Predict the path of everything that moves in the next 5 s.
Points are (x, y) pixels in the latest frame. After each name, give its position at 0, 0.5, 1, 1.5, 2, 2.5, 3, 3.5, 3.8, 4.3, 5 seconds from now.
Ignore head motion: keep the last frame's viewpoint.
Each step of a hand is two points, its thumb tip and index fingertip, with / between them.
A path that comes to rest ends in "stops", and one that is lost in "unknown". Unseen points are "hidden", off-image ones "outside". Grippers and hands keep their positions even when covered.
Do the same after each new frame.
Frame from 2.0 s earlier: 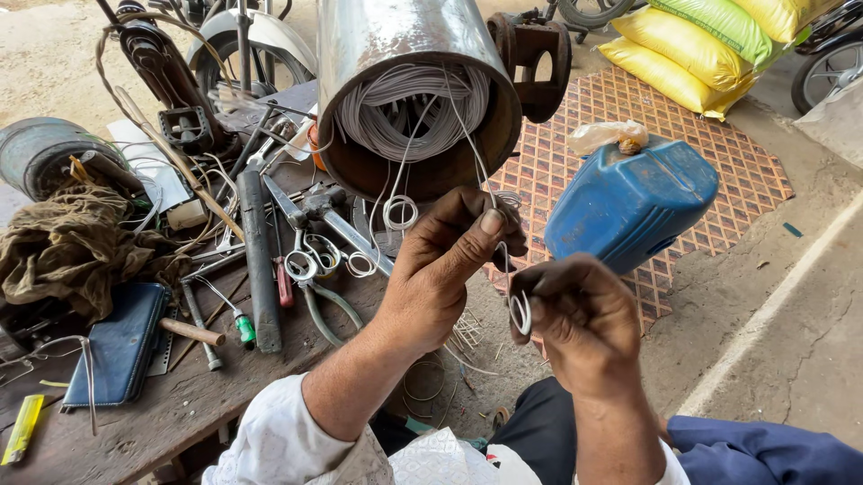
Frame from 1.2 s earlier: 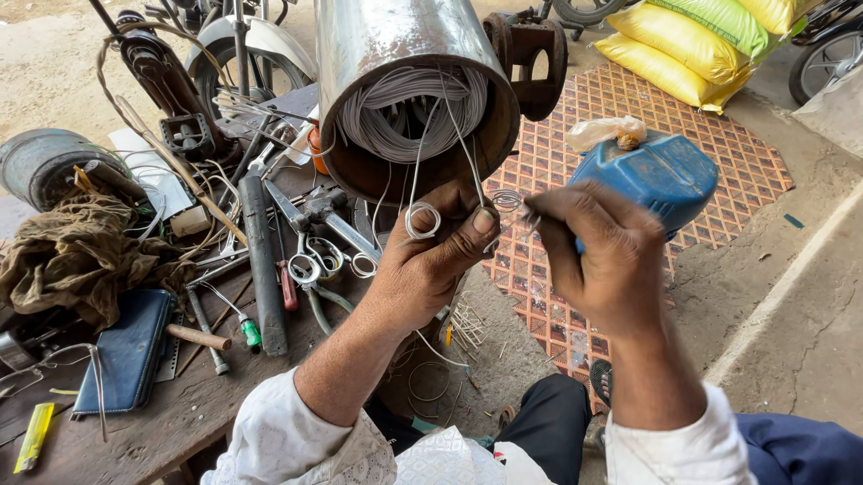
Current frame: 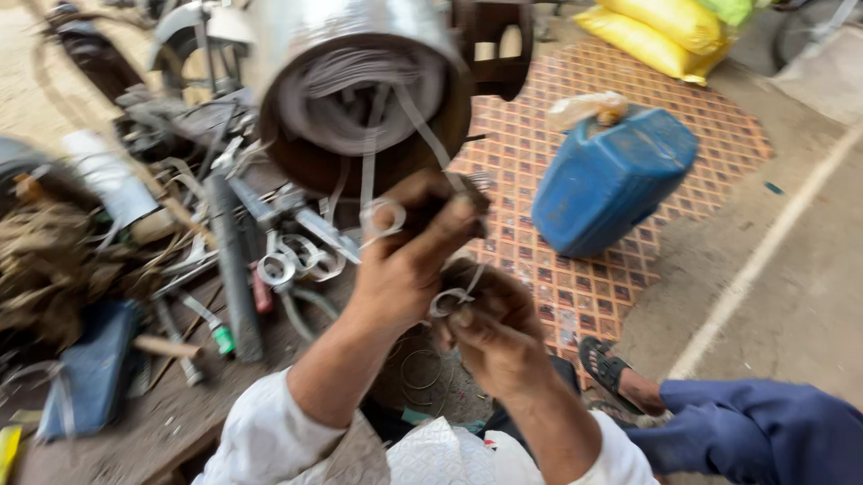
long white wire lead: (475, 242) (443, 248) (447, 237) (418, 209) (479, 230) (523, 230) (507, 274) (495, 271) (512, 258) (525, 230) (413, 299)
left hand: (465, 204)/(470, 208) (430, 225)/(443, 225) (437, 213)/(448, 211) (437, 211)/(451, 185) (510, 309)/(533, 302) (586, 475)/(589, 444) (412, 119)/(460, 92) (468, 198)/(497, 175) (571, 389)/(588, 398) (508, 435)/(507, 417) (264, 209)/(195, 151)
right hand: (463, 316)/(446, 283) (488, 334)/(457, 307) (482, 298)/(481, 287) (490, 354)/(497, 355) (495, 215)/(532, 182) (390, 80)/(402, 49) (623, 311)/(603, 285) (693, 352)/(677, 326) (534, 244)/(532, 198) (540, 244)/(523, 219) (580, 407)/(567, 396)

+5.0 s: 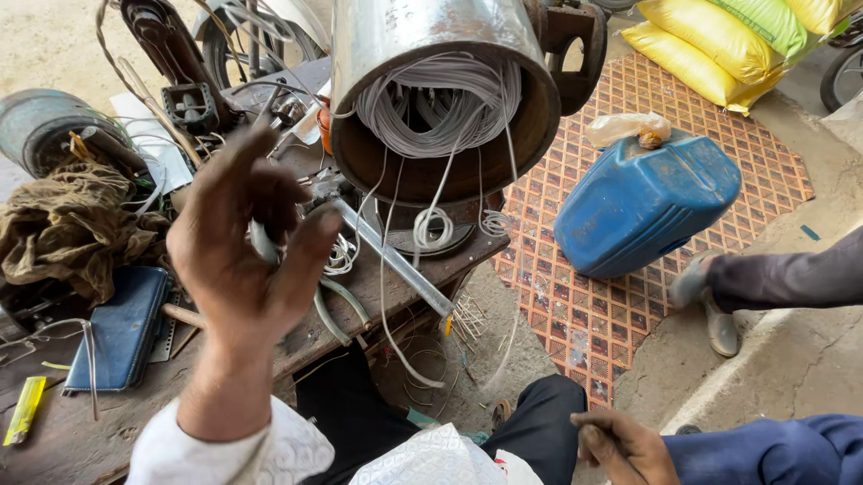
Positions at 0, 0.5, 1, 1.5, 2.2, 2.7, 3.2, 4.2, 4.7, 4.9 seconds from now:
long white wire lead: (518, 256) (518, 256) (518, 256) (518, 256) (518, 256) (518, 256) (518, 256) (491, 292) (486, 294) (484, 285)
shorter white wire lead: (383, 276) (383, 276) (268, 288) (286, 279) (286, 279) (286, 279) (286, 279) (354, 282) (381, 260) (372, 273)
white wire lead with coiled end: (433, 229) (433, 229) (433, 229) (437, 228) (543, 218) (451, 220) (561, 255) (587, 240) stops
left hand: (319, 202)/(262, 137) (352, 118)/(342, 38) (404, 61)/(437, 13) (141, 44)/(175, 33) (412, 118)/(426, 103) (349, 161)/(356, 121) unknown
right hand: (592, 436)/(579, 423) (537, 391)/(536, 379) (564, 331)/(567, 316) (447, 201)/(455, 163) (480, 131)/(511, 90) (426, 139)/(485, 73) (516, 194)/(529, 170) (489, 274)/(490, 268) (464, 352)/(465, 338) (451, 359)/(451, 348)

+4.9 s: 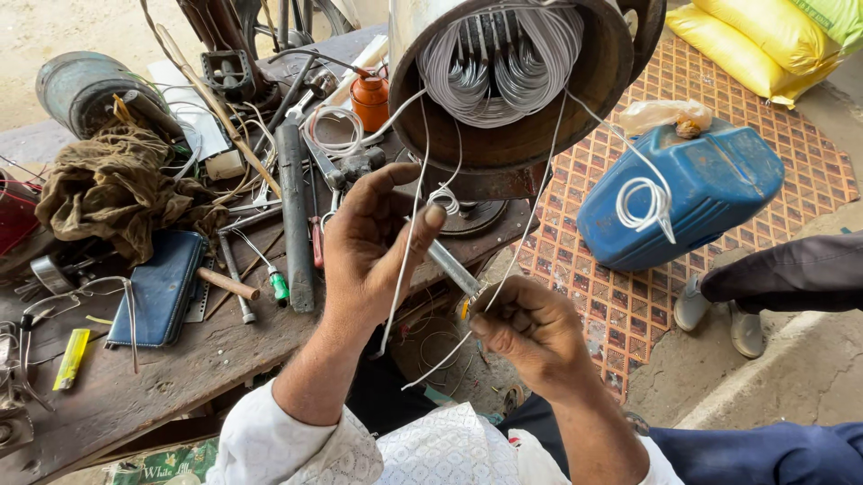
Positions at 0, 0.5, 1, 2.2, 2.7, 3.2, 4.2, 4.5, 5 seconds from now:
green-handled pliers: (358, 267) (358, 267) (358, 267) (358, 267) (350, 259) (405, 297) (491, 319) (500, 308) (536, 310)
long white wire lead: (516, 256) (516, 245) (521, 232) (515, 229) (517, 212) (496, 222) (528, 205) (530, 212) (541, 207)
shorter white wire lead: (410, 236) (403, 235) (400, 210) (448, 214) (459, 212) (423, 215) (454, 208) (447, 212) (464, 208)
left hand: (433, 214)/(417, 173) (457, 198)/(450, 214) (402, 219)/(380, 204) (432, 344)/(442, 308) (434, 346)/(430, 309) (395, 336)/(415, 315) (434, 340)/(437, 320) (454, 341)/(467, 326) (497, 333)/(514, 335)
right hand: (480, 327)/(480, 317) (444, 350)/(452, 342) (457, 340)/(461, 334) (420, 302)/(414, 290) (345, 306)/(360, 278) (419, 336)/(426, 314) (486, 352)/(486, 314) (518, 343)/(518, 306) (562, 345)/(557, 301)

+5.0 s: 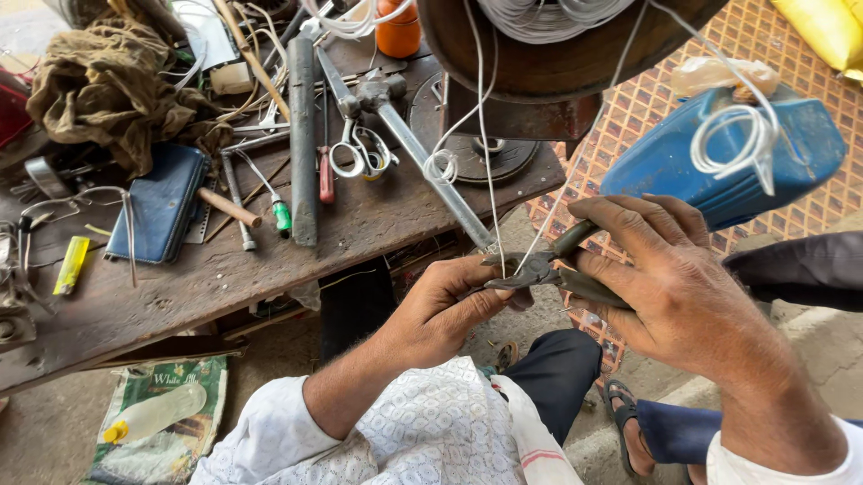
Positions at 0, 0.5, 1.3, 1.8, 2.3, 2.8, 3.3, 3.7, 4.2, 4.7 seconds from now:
green-handled pliers: (553, 271) (546, 274) (537, 277) (536, 287) (531, 282) (526, 281) (522, 260) (511, 297) (507, 288) (442, 244)
long white wire lead: (577, 155) (555, 147) (563, 124) (572, 119) (536, 150) (533, 141) (566, 136) stops
shorter white wire lead: (487, 148) (522, 148) (506, 135) (484, 128) (490, 151) (481, 143) (477, 135) (434, 110) (437, 132) (437, 132)
short white wire offcut: hidden hidden hidden hidden hidden hidden (485, 314) (261, 175) (252, 148) (250, 132)
left hand: (506, 291)/(523, 295) (503, 293)/(522, 297) (490, 293)/(513, 295) (495, 296)/(489, 302) (495, 293)/(509, 306) (485, 296)/(502, 301) (495, 329)/(507, 326) (364, 214)/(380, 199) (325, 177)/(324, 152) (345, 153)/(323, 116)
right hand: (575, 311)/(576, 264) (573, 310)/(568, 264) (563, 303)/(577, 273) (544, 311)/(559, 286) (535, 320)/(535, 299) (535, 310)/(551, 283) (534, 277)/(552, 261) (508, 324)/(516, 311) (500, 311)/(507, 298) (453, 280)/(464, 255)

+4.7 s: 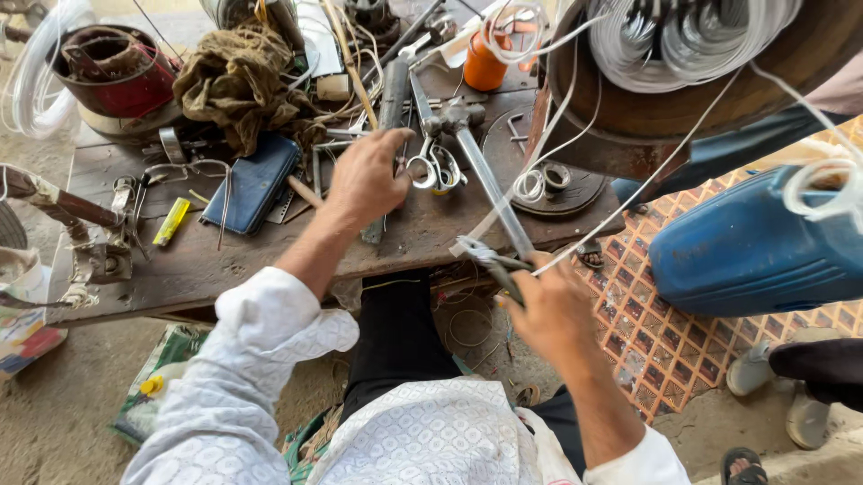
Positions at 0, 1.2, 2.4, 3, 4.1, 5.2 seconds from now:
green-handled pliers: (496, 265) (454, 207) (450, 195) stops
large metal scissors: (427, 135) (403, 184) (470, 284) (531, 311) (583, 336) (578, 352)
short white wire offcut: (344, 133) hidden hidden (356, 175) stops
left hand: (423, 165)/(411, 129) (386, 213)/(387, 197) (501, 330)/(495, 321) (386, 323)/(383, 316) (338, 470)/(334, 464) (337, 459)/(334, 448)
right hand: (500, 302)/(515, 279) (462, 231)/(467, 222) (472, 324)/(461, 334) (549, 377)/(496, 350) (550, 385)/(524, 347) (552, 391)/(536, 353)

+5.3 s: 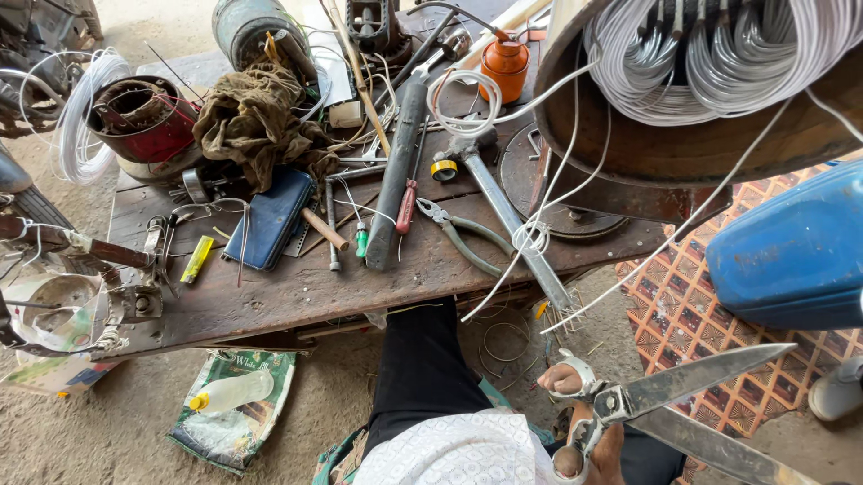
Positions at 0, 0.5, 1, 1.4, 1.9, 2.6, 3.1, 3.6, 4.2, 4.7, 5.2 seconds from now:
large metal scissors: (618, 401) (634, 392) (662, 411) (654, 409) (684, 405) (717, 411) (735, 408) outside (767, 373) (735, 367) (733, 369)
long white wire lead: (685, 226) (685, 226) (685, 226) (685, 226) (701, 219) outside outside outside outside outside (841, 332)
white wire lead with coiled end: outside outside outside outside (841, 158) stops
left hand: outside/(360, 478) (414, 359)/(412, 326) (695, 391)/(786, 367) (789, 318)/outside (654, 328)/(666, 311) (812, 383)/(861, 352) outside outside outside (840, 408)/(831, 338) (831, 400)/(788, 329)
right hand: (586, 446)/(570, 395) (570, 431)/(599, 384) (584, 441)/(626, 396) (584, 444)/(620, 392) (606, 444)/(650, 389) (625, 427)/(685, 401) (640, 421)/(682, 402) outside (676, 394)/(711, 389) (662, 397)/(686, 390) (644, 390)/(683, 397)

